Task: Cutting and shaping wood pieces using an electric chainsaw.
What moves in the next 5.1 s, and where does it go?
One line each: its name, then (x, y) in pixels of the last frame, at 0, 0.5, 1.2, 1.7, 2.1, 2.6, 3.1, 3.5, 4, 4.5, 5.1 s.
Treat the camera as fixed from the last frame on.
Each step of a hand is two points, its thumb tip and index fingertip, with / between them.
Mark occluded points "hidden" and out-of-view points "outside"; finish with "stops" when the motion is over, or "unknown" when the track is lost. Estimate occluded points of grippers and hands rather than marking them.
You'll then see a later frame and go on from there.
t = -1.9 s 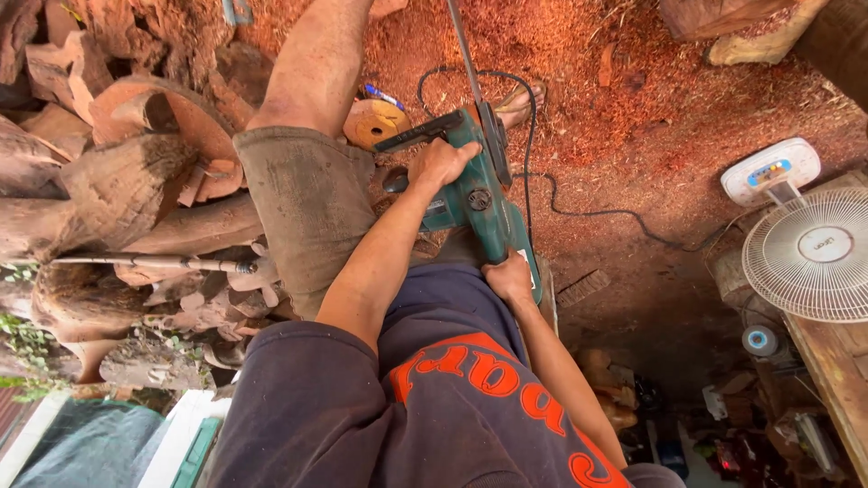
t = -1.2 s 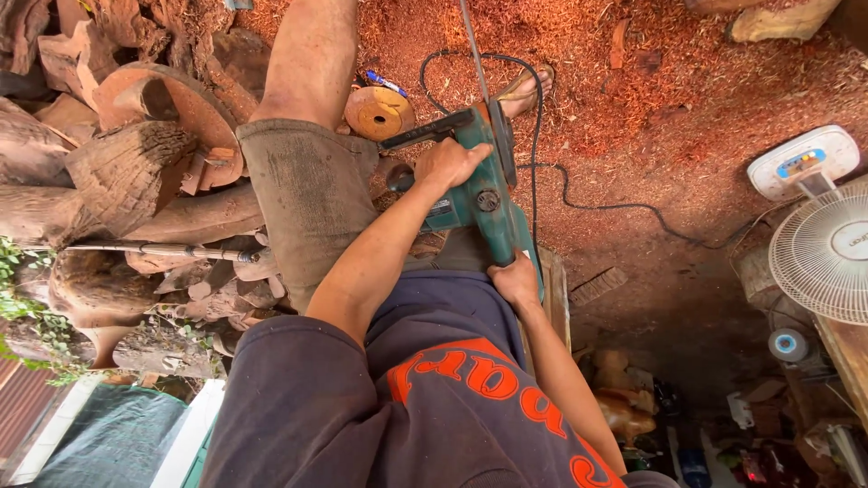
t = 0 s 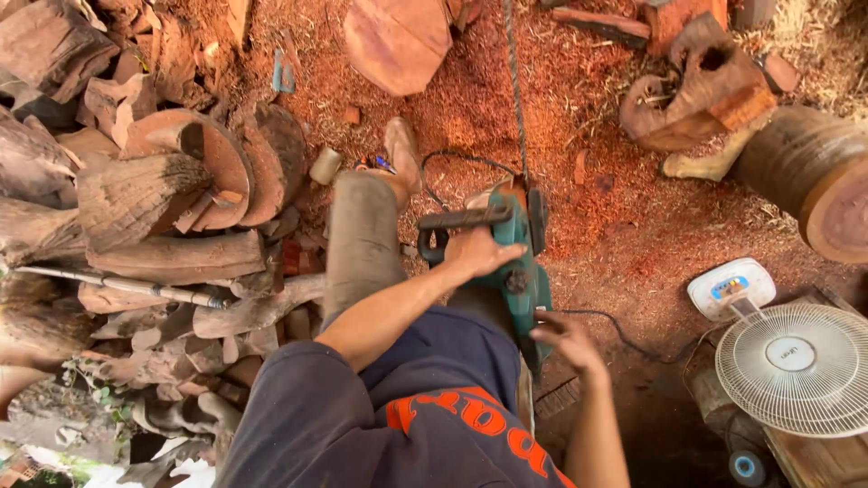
teal electric chainsaw: (513, 251) (420, 170) (398, 134) (401, 165) (438, 190) (465, 205) (465, 201) (460, 200) stops
left hand: (523, 251)/(493, 238) (427, 190)/(420, 195) (402, 150)/(396, 157) (410, 178)/(388, 186) (445, 185)/(421, 193) (470, 191)/(446, 204) (470, 182)/(447, 195) (467, 181)/(441, 194) (466, 179)/(441, 193) stops
right hand: (534, 330)/(542, 309) (429, 69)/(465, 55) (444, 66)/(456, 61) unknown

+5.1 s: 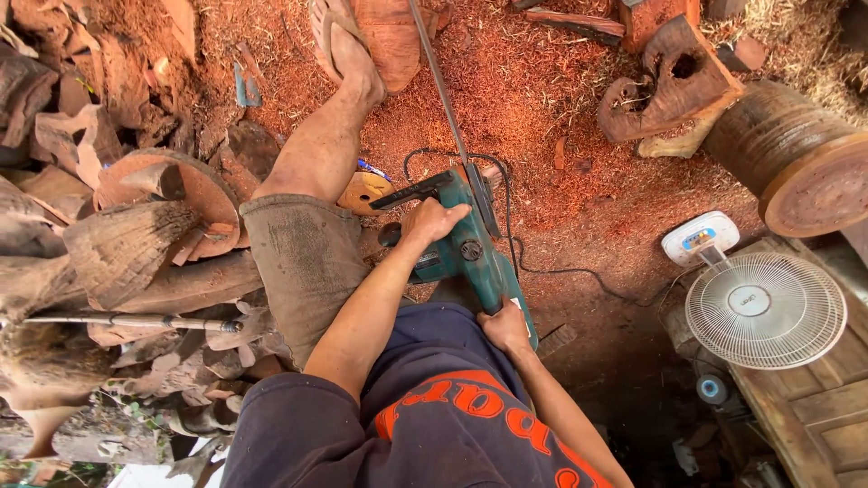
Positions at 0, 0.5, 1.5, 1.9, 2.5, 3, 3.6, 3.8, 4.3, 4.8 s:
teal electric chainsaw: (465, 226) (464, 228) (465, 235) (494, 249) (511, 253) (443, 188) (366, 154) (372, 153) (379, 157) (379, 159)
round reddish wood slab: (388, 38) (388, 38) (388, 38) (388, 38) (388, 38) (388, 38) (350, 34) (324, 50) (340, 18) (358, 16)
left hand: (469, 211)/(442, 217) (468, 214)/(442, 220) (471, 221)/(444, 227) (506, 242)/(468, 248) (526, 261)/(495, 249) (448, 205)/(428, 198) (369, 164)/(373, 172) (376, 166)/(382, 184) (385, 168)/(389, 188) (387, 171)/(387, 180)
right hand: (481, 314)/(495, 302) (480, 317)/(494, 302) (482, 324)/(495, 310) (495, 331)/(510, 318) (517, 320)/(529, 304) (489, 88)/(523, 58) (352, 2)/outside (336, 41)/(321, 17) (373, 50)/(385, 11) (385, 15)/(426, 0)

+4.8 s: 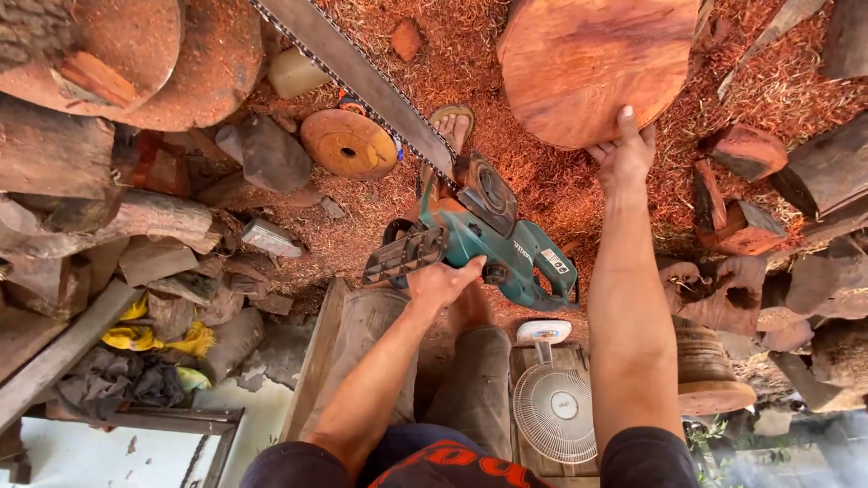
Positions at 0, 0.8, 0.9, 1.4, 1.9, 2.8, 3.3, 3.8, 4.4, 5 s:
teal electric chainsaw: (475, 228) (353, 417) (315, 444) (313, 451) (323, 348) (441, 126) (445, 116) (446, 113) stops
round reddish wood slab: (597, 65) (514, 53) stops
left hand: (483, 263)/(458, 249) (382, 414)/(334, 405) (350, 434)/(304, 426) (343, 438)/(280, 390) (317, 378)/(294, 320) (435, 147)/(411, 126) (438, 137)/(411, 119) stops
right hand: (626, 112)/(648, 127) (564, 387)/(576, 378) (556, 424)/(568, 420) (567, 420)/(552, 404) (347, 395)/(379, 362) (411, 228)/(428, 220) (413, 220)/(427, 212) (416, 219)/(428, 211) (416, 218)/(427, 211) (417, 220)/(435, 212)

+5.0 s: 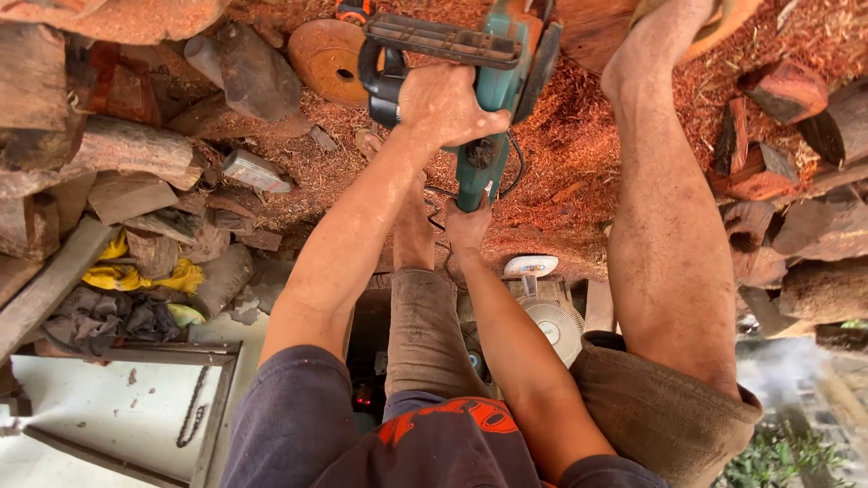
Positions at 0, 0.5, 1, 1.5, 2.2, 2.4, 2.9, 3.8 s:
teal electric chainsaw: (499, 79) (508, 76) (511, 77) (509, 74) (453, 122) (443, 113) (488, 66) (473, 172)
round reddish wood slab: (597, 30) (597, 30) (597, 30) (597, 30) (597, 30) (597, 30) (702, 48) (642, 21)
left hand: (500, 119)/(465, 95) (501, 120)/(467, 97) (496, 115)/(469, 103) (496, 114)/(466, 106) (474, 161)/(452, 154) (472, 149)/(440, 128) (493, 85)/(456, 61) (527, 86)/(564, 54)
right hand: (449, 199)/(467, 189) (453, 198)/(464, 192) (451, 202)/(462, 198) (448, 203)/(459, 199) (472, 198)/(509, 171) (473, 195)/(489, 157) (674, 112)/(673, 72) (794, 63)/(766, 23)

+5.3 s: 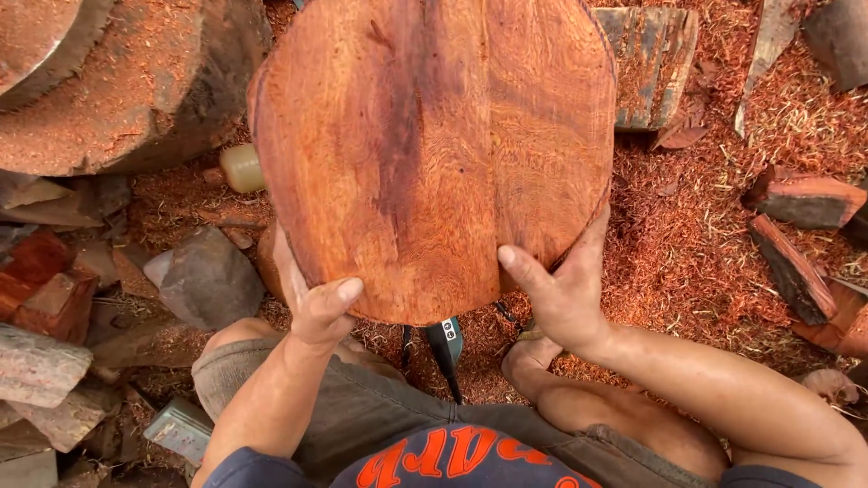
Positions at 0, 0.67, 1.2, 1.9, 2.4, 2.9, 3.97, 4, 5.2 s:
round reddish wood slab: (431, 152) (449, 129) (601, 145) (584, 145) (636, 181) stops
small wooden wedge: hidden hidden hidden hidden hidden hidden (651, 298) (638, 300) (576, 323)
left hand: (351, 282)/(325, 190) (369, 224)/(365, 143) (513, 194)/(509, 147) (449, 212)/(440, 189) (462, 272)/(451, 228) (472, 279)/(462, 232) (572, 318)/(569, 256) (576, 321)/(572, 256) (550, 332)/(558, 302)
right hand: (507, 252)/(573, 177) (582, 307)/(606, 247) (819, 404)/(838, 394) outside outside (809, 310)/(833, 299) (698, 348)/(662, 275) (690, 348)/(653, 278) (605, 365)/(610, 298)

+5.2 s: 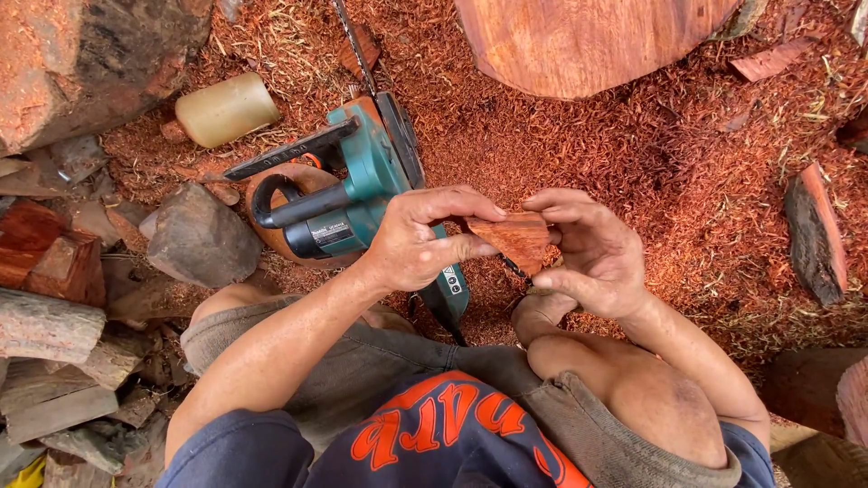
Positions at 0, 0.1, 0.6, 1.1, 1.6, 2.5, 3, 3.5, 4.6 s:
small wooden wedge: (515, 239) (515, 236) (506, 233) (506, 234) (515, 227) (739, 71) (704, 29) outside (742, 5)
left hand: (488, 249)/(497, 214) (490, 248)/(499, 215) (477, 236)/(487, 210) (468, 225)/(494, 200) (487, 236)/(497, 205) (489, 223)/(492, 182) (484, 186)/(482, 151) (459, 169)/(457, 133) (475, 179)/(477, 147)
right hand: (543, 286)/(555, 208) (543, 289)/(542, 213) (566, 241)/(542, 207) (528, 273)/(532, 215) (547, 278)/(541, 196) (753, 97)/(787, 41) (728, 59)/(748, 20) (706, 22)/outside (758, 24)/(772, 10)

